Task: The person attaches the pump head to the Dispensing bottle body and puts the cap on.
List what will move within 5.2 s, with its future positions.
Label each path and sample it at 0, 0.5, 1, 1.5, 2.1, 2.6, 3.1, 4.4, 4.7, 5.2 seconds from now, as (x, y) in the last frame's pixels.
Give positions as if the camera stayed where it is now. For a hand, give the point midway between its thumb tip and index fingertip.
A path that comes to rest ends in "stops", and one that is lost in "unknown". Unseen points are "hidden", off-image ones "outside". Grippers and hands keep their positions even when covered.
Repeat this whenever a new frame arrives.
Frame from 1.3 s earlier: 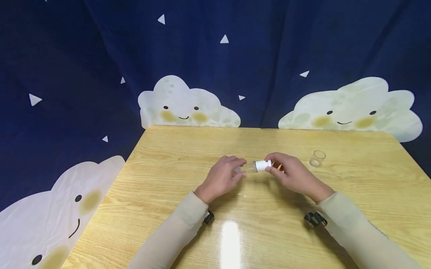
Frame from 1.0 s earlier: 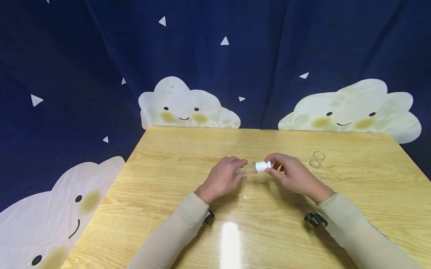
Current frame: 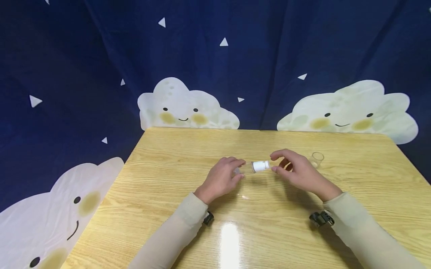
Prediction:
clear plastic cap: (316, 159) (316, 159) (316, 159) (316, 159) (316, 159) (316, 159) (315, 159) (314, 160) (309, 160) (298, 161)
right hand: (272, 164) (282, 161) (292, 161) (305, 154) (314, 154) (318, 154) (316, 155) (313, 157) (307, 155) (297, 158)

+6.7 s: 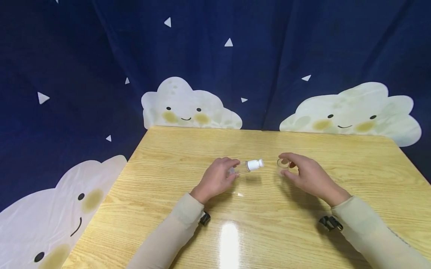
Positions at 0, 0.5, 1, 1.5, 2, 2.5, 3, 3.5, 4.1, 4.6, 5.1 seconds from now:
clear plastic cap: (283, 165) (286, 165) (284, 163) (285, 161) (284, 160) (282, 161) (283, 165) (282, 164) (278, 165) (275, 164) (271, 166)
right hand: (282, 164) (285, 163) (283, 161) (283, 158) (286, 156) (285, 162) (283, 163) (286, 163) (282, 163) (279, 163) (275, 164)

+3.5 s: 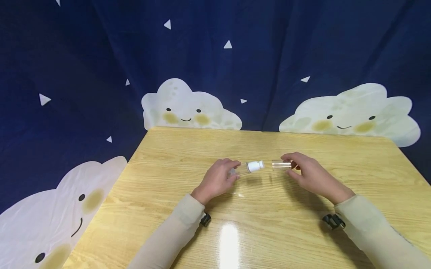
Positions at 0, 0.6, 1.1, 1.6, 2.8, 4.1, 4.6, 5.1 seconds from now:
clear plastic cap: (281, 165) (277, 166) (274, 165) (270, 166) (262, 170) (259, 167) (256, 168) (254, 166)
right hand: (286, 164) (281, 164) (278, 164) (274, 165) (271, 168) (269, 167) (274, 167) (276, 168)

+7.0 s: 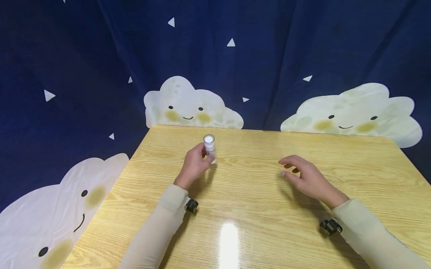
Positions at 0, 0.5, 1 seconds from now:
clear dispensing bottle body: (211, 155) (203, 155) (198, 155)
white pump head: (209, 143) (200, 142) (196, 142)
clear plastic cap: (209, 142) (199, 140) (196, 140)
left hand: (214, 152) (206, 152) (202, 151)

